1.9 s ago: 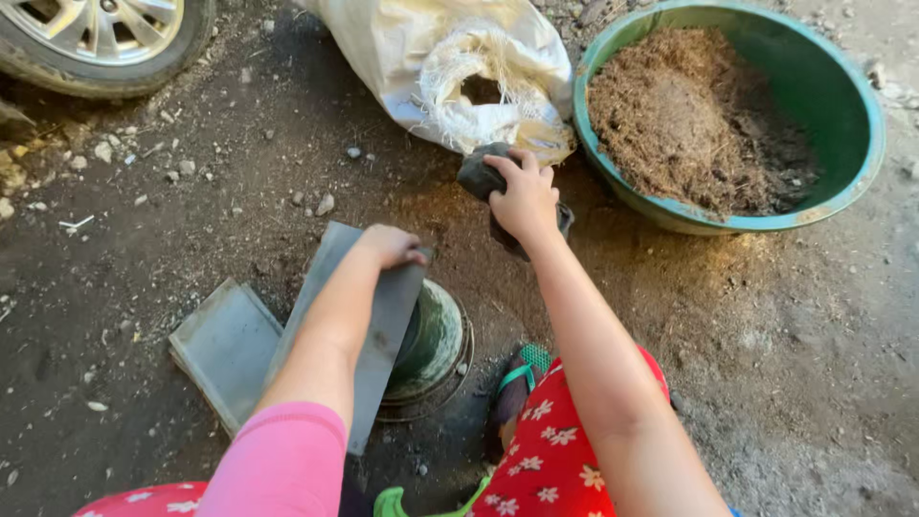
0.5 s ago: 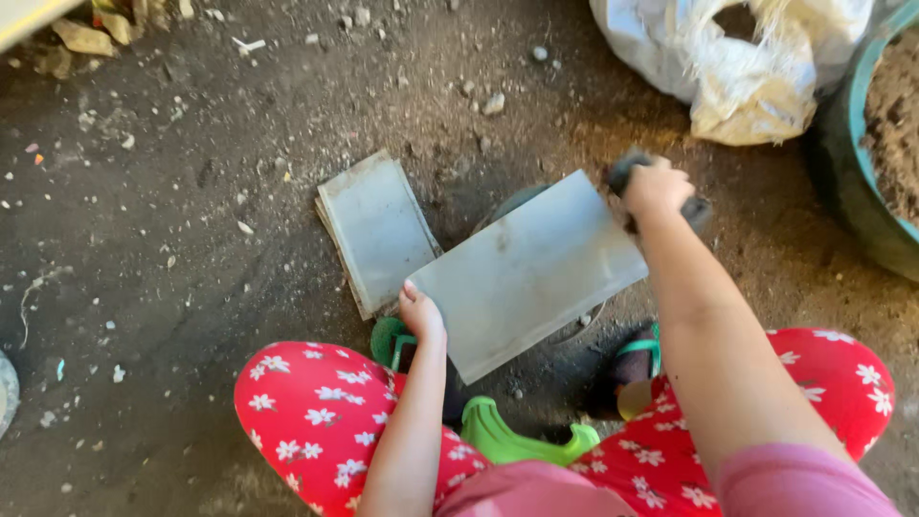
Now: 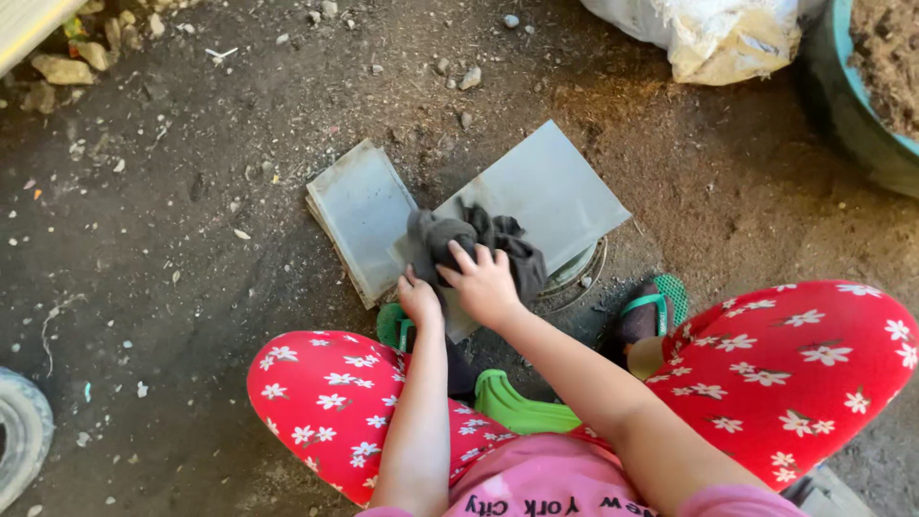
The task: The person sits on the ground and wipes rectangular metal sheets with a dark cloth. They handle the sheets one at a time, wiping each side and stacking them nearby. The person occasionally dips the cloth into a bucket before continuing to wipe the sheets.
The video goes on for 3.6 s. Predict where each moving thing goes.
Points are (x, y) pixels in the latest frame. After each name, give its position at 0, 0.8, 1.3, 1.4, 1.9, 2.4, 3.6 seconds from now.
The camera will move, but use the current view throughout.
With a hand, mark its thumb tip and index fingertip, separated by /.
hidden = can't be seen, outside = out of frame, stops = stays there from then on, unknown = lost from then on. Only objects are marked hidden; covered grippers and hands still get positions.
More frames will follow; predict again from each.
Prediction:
dark cloth: (474, 241) (501, 32) (684, 130) (672, 152) (583, 131) (633, 189) (548, 203)
rectangular metal sheet: (517, 223) (467, 187) (482, 180) (467, 183) (507, 82) (473, 83) (531, 228)
left hand: (406, 258)/(410, 266) (385, 213)/(386, 219) (371, 221)/(376, 230) (364, 222)/(372, 231) (401, 203)/(402, 194) (408, 198)/(410, 196) (455, 271)/(460, 267)
right hand: (461, 276)/(443, 258) (550, 112)/(514, 73) (677, 112)/(664, 79) (692, 109)/(686, 72) (608, 112)/(608, 79) (650, 178)/(651, 138) (541, 235)/(527, 215)

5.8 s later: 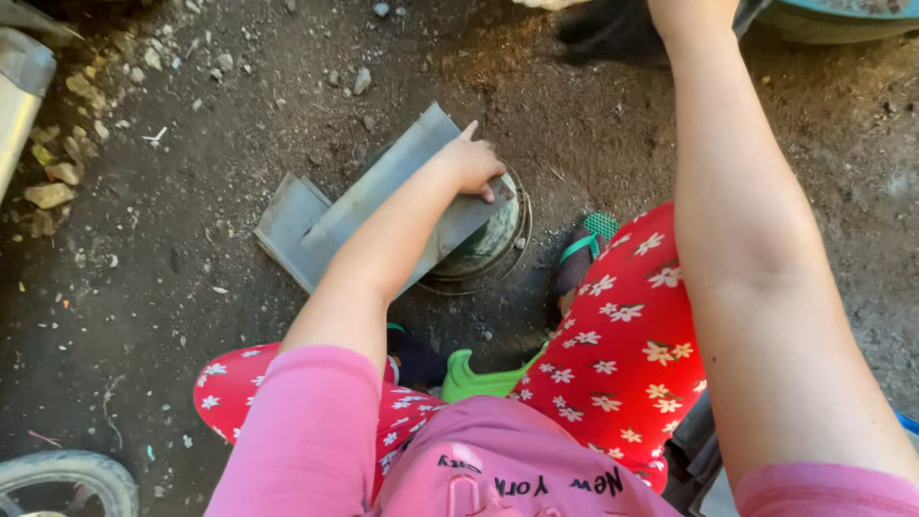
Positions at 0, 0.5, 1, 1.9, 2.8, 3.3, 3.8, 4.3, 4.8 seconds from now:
dark cloth: hidden (610, 38) (375, 189) (415, 72) (473, 71) (291, 184) (475, 94) (352, 146) (401, 210)
rectangular metal sheet: (402, 208) (396, 157) (422, 227) (430, 224) (367, 198) (353, 198) (326, 189) (251, 115) (217, 128)
left hand: (491, 194)/(505, 158) (276, 108)/(286, 119) (327, 263)/(336, 272) (350, 266)/(365, 264) (321, 255)/(328, 257) (311, 251)/(312, 250) (286, 258)/(292, 245) (269, 252)/(277, 235) (258, 256)/(268, 233)

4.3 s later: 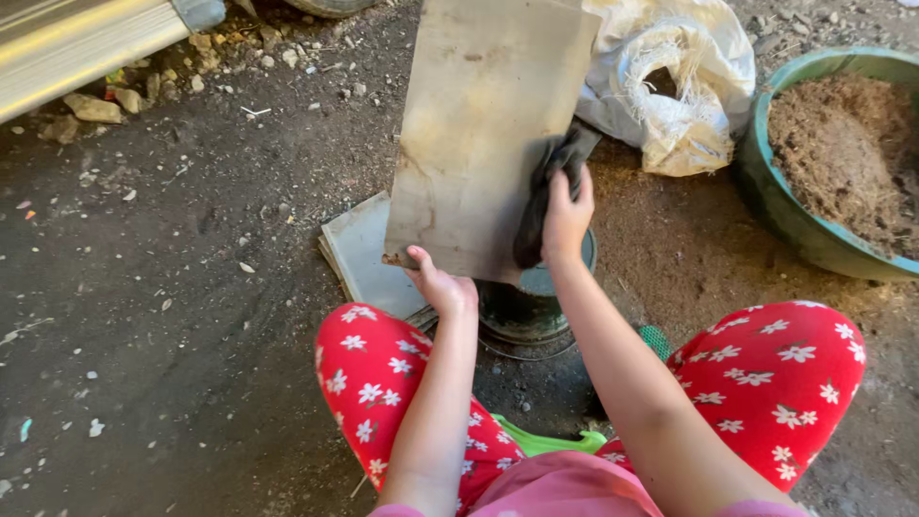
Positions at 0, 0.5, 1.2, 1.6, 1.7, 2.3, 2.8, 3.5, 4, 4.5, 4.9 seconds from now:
dark cloth: (549, 194) (540, 260) (550, 270) (550, 270) (550, 270) (550, 270) (550, 270) (532, 250) (544, 262) stops
rectangular metal sheet: (485, 136) (474, 132) outside outside outside outside outside hidden hidden hidden hidden
rectangular metal sheet: (365, 256) (365, 256) (365, 256) (365, 256) (365, 256) (365, 256) (365, 256) (365, 256) (365, 256) (376, 263) (386, 253)
left hand: (400, 247)/(394, 238) (404, 244)/(402, 231) (500, 246)/(497, 235) (483, 242)/(486, 233) (479, 241)/(483, 233) (440, 257)/(444, 249) (423, 278)/(419, 268) (426, 312)/(420, 309) (380, 328)/(361, 337) (385, 333)/(365, 343) (413, 320)/(394, 335)
right hand: (560, 174)/(563, 158) (553, 242)/(554, 224) outside outside outside outside outside (508, 257)/(509, 233) (520, 272)/(516, 254) stops

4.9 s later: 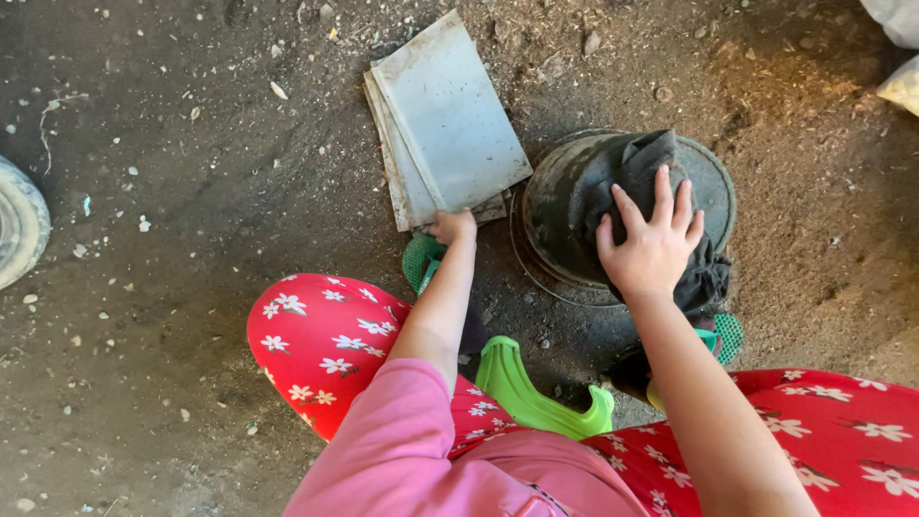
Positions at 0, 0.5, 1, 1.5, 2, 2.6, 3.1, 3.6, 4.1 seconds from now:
dark cloth: (653, 213) (655, 215) (644, 209) (777, 216) (547, 244) (753, 163) (756, 197) (899, 238) (555, 226)
rectangular metal sheet: (449, 115) (451, 114) (418, 101) (562, 125) (635, 198) (776, 173) (765, 198) (693, 176) (621, 210)
left hand: (464, 205)/(439, 214) (499, 152)/(514, 153) (442, 129)/(419, 136) (472, 193)/(467, 166) (514, 251)/(519, 235) (535, 240)/(540, 226) (679, 200)/(671, 202) (590, 164)/(593, 164) (480, 198)/(475, 206)
right hand: (606, 221)/(615, 190) (602, 221)/(613, 191) (594, 213)/(610, 180) (776, 217)/(795, 185) (521, 273)/(509, 244) (750, 187)/(745, 148) (726, 230)/(747, 187) (914, 239)/outside (522, 254)/(504, 218)

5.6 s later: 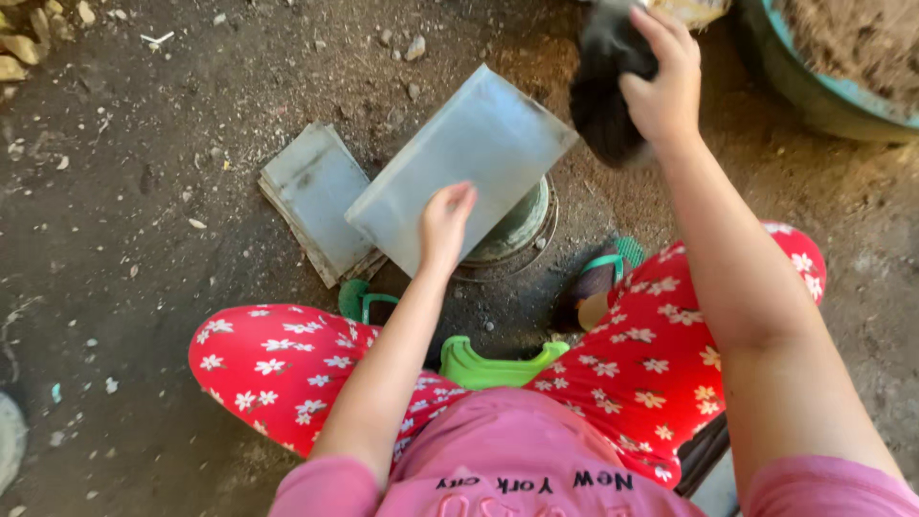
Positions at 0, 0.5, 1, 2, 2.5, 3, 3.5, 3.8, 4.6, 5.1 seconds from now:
dark cloth: (610, 83) hidden hidden (543, 110) (418, 204) (610, 106) (336, 132) (516, 68) (491, 95) (596, 131)
rectangular metal sheet: (459, 169) (468, 180) (446, 147) (474, 228) (469, 191) (456, 190) (461, 121) (429, 155) (435, 31) (437, 92)
left hand: (465, 184)/(467, 188) (583, 44)/(581, 19) (444, 30)/(439, 40) (368, 231)/(375, 240) (353, 232)/(360, 240) (345, 205)/(353, 205) (330, 175)/(323, 160) (330, 180)/(331, 178) (334, 165)/(332, 153) (375, 183)/(379, 173)

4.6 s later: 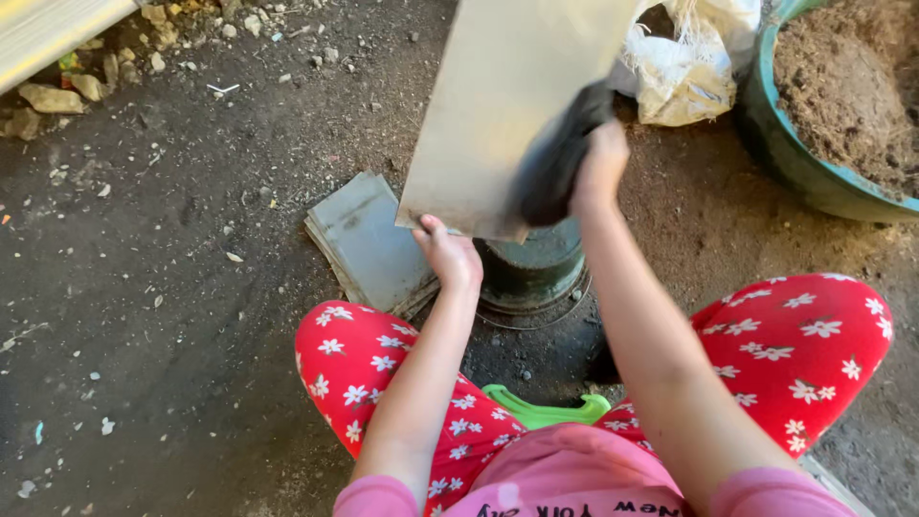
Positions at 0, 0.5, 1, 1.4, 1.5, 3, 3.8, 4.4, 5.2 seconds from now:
dark cloth: (560, 158) (643, 196) (722, 143) (666, 131) (608, 133) (565, 237) (647, 153) (714, 147) (676, 159)
rectangular metal sheet: (514, 103) (519, 150) (547, 233) (549, 233) (552, 238) (517, 248) (520, 217) (488, 236) (501, 245)
left hand: (403, 209)/(398, 199) (444, 227)/(448, 218) (453, 288)/(469, 261) (466, 266)/(471, 267) (458, 261)/(464, 263) (437, 296)/(441, 299) (583, 177)/(615, 188) (547, 162)/(526, 123) (421, 247)/(409, 258)
right hand: (601, 128)/(590, 118) (681, 162)/(680, 140) (741, 110)/(771, 71) (660, 101)/(688, 45) (602, 123)/(619, 77) (546, 262)/(539, 235) (668, 170)/(670, 130) (717, 148)/(717, 109) (659, 155)/(654, 122)

